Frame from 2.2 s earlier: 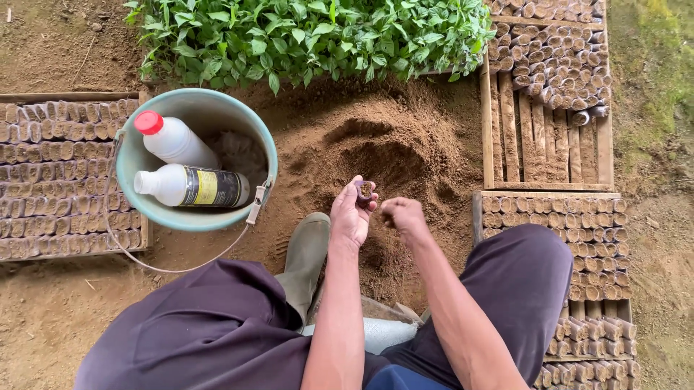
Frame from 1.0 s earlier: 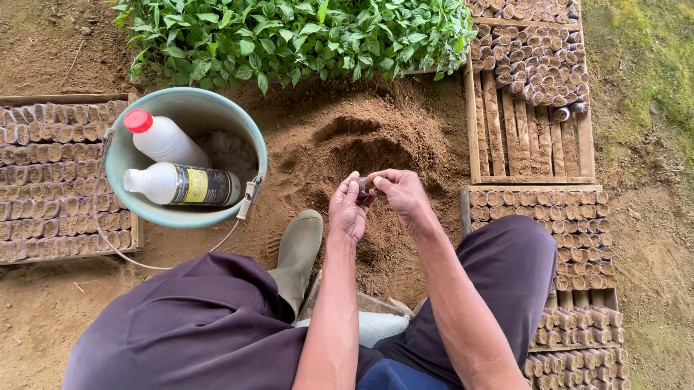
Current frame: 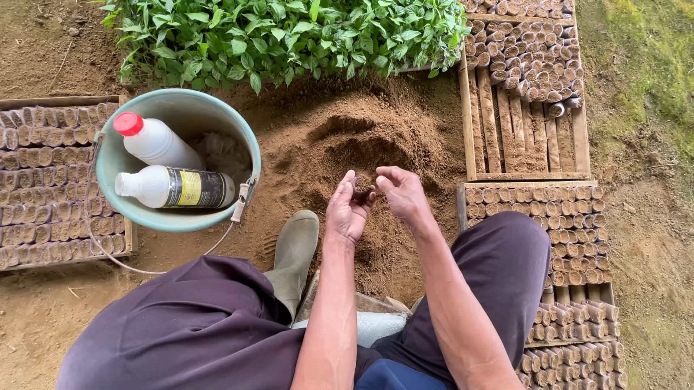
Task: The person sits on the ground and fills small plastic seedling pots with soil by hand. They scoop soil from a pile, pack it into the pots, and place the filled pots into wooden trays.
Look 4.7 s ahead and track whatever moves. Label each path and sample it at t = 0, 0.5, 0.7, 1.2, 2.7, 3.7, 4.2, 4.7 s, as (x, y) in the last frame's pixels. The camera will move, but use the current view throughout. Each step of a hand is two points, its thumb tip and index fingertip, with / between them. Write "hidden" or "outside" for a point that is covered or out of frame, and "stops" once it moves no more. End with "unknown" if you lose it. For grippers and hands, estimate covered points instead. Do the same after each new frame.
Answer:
small plastic seedling pot: (361, 188) (364, 185) (364, 186) (364, 187) (366, 184) (373, 182) (381, 176) (410, 169)
left hand: (349, 183)/(351, 172) (352, 181)/(358, 170) (355, 180)/(359, 169) (354, 179)/(360, 171) (357, 180)/(359, 168) (362, 178)/(367, 165) (374, 171)/(379, 160) (404, 165)/(406, 157)
right hand: (381, 180)/(377, 169) (366, 176)/(359, 170) (365, 178)/(358, 172) (365, 178)/(362, 171) (370, 183)/(363, 177) (378, 168)/(375, 165) (386, 162)/(382, 161) (421, 149)/(416, 148)

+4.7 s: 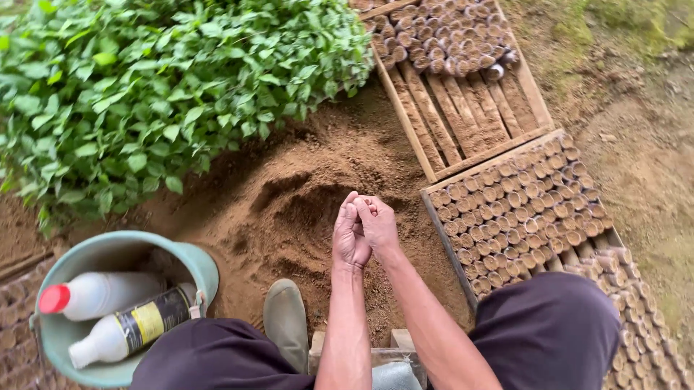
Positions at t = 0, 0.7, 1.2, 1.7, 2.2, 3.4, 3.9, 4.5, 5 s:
small plastic seedling pot: (359, 210) (418, 231) (424, 242) (413, 239) hidden (530, 275) (517, 274) hidden hidden
left hand: (353, 207)/(354, 194) (406, 213)/(425, 205) (419, 227)/(442, 220) (409, 222)/(436, 217) (419, 225)/(448, 227) (505, 264)/(498, 270) (482, 252)/(479, 257) (466, 251)/(466, 257) (419, 245)/(423, 252)
right hand: (359, 192)/(356, 189) (429, 225)/(430, 221) (436, 243)/(437, 230) (417, 237)/(417, 227) (424, 240)/(426, 233) (532, 275)/(535, 272) (518, 270)/(516, 266) (515, 270)/(515, 268) (520, 264)/(509, 272)

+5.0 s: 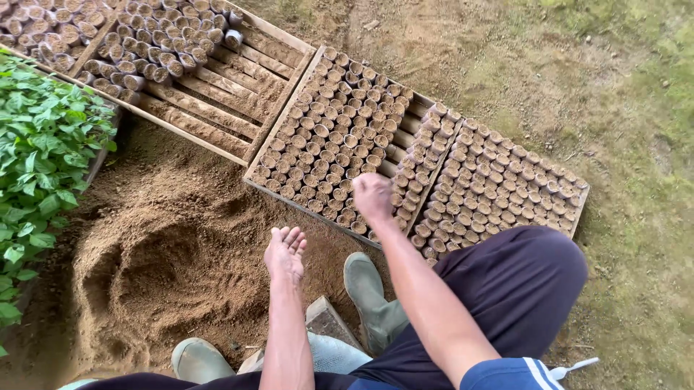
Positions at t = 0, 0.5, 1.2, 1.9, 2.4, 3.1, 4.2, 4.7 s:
small plastic seedling pot: hidden hidden hidden hidden outside (121, 315) (150, 313) (145, 323)
left hand: (271, 228)/(285, 229) (237, 262)/(234, 260) (183, 299)/(193, 289) (151, 359)/(155, 350) (137, 369)/(142, 361) (119, 338)/(128, 327) (145, 322)/(154, 319) (149, 324)/(159, 322)
right hand: (360, 181)/(358, 193) (254, 261)/(256, 258) (222, 274)/(222, 275) outside outside (120, 302)/(132, 312) (149, 296)/(160, 294) (149, 320)/(147, 324)

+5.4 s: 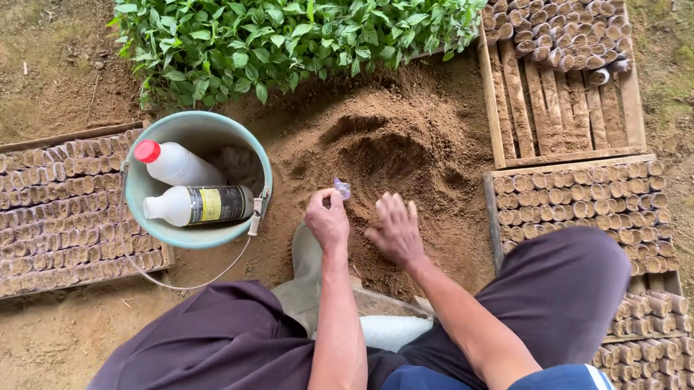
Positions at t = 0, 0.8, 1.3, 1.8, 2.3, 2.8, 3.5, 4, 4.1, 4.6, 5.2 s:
small plastic seedling pot: (342, 188) (318, 182) (350, 187) (370, 187) (387, 193) (383, 195) (393, 196) (384, 192) (384, 196) (379, 199) (374, 196)
left hand: (333, 195)/(335, 191) (316, 187)/(316, 183) (346, 191)/(348, 189) (368, 192)/(371, 191) (390, 200)/(394, 197) (384, 198)/(386, 196) (386, 200)/(389, 198) (374, 198)/(384, 199) (377, 193)/(384, 195) (369, 190)/(371, 188) (364, 191)/(370, 184)
right hand: (365, 229)/(378, 200) (336, 228)/(326, 198) (390, 191)/(384, 175) (407, 175)/(401, 178) (405, 186)/(395, 188) (401, 190)/(391, 191) (394, 195)/(397, 198) (392, 195)/(393, 191) (392, 196)/(394, 191) (398, 185)/(404, 200) (388, 187)/(390, 189)

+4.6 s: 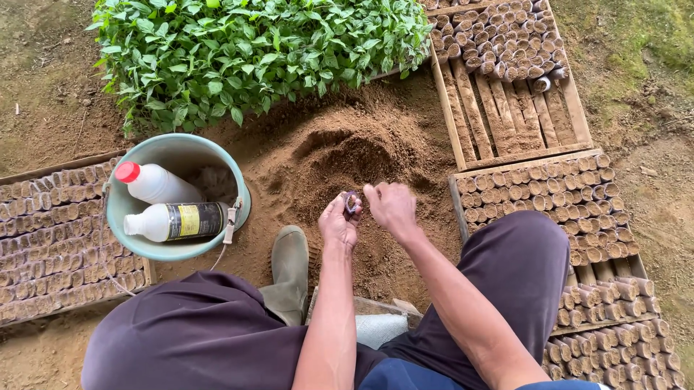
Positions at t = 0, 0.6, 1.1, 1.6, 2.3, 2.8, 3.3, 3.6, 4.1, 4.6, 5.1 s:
small plastic seedling pot: (351, 204) (345, 201) (338, 200) (344, 202) (345, 203) (345, 204) (345, 203) (344, 203) (347, 204) (347, 204) (338, 201)
right hand: (366, 188)/(374, 202) (357, 191)/(360, 194) (372, 209)/(366, 202) (356, 188)/(355, 187) (348, 202)/(345, 201) (353, 190)/(350, 189) (355, 192)/(347, 190) (357, 195)/(347, 192) (358, 196)/(347, 193) (352, 206)/(345, 201) (364, 182)/(359, 177)

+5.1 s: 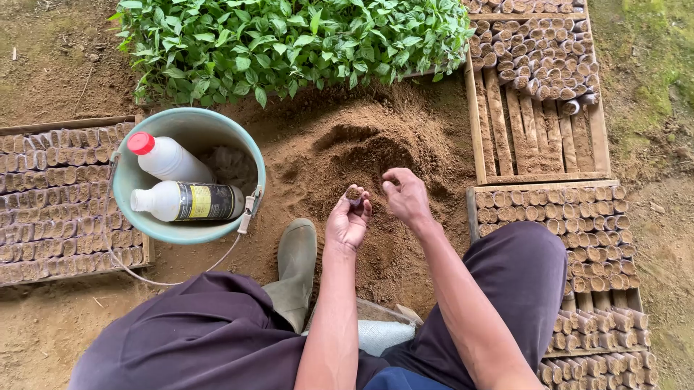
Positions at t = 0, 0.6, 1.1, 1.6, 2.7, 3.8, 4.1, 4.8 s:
right hand: (387, 183)/(381, 177) (377, 211)/(372, 210) (388, 182)/(385, 183) (379, 186)/(374, 184) (385, 192)/(376, 185) (388, 186)/(387, 177) (370, 208)/(376, 192) (394, 185)/(390, 184)

